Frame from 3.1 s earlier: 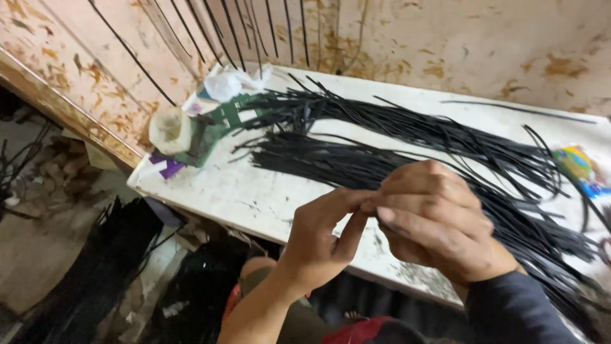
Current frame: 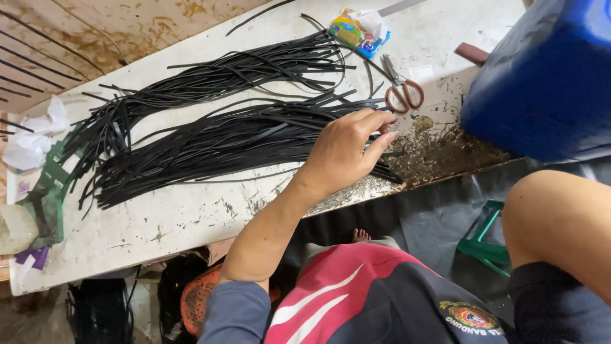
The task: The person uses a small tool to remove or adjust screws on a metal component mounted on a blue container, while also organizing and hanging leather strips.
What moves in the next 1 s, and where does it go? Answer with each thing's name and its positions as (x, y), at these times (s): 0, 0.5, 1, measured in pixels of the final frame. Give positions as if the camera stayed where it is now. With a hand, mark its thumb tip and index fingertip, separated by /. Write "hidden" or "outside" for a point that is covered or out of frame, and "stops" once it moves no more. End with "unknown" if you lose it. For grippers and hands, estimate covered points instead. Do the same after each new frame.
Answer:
thin black leather strip: (391, 128) (375, 115) (332, 112)
left hand: (392, 134)/(394, 122) (374, 121)/(379, 113) (322, 112)/(325, 110)

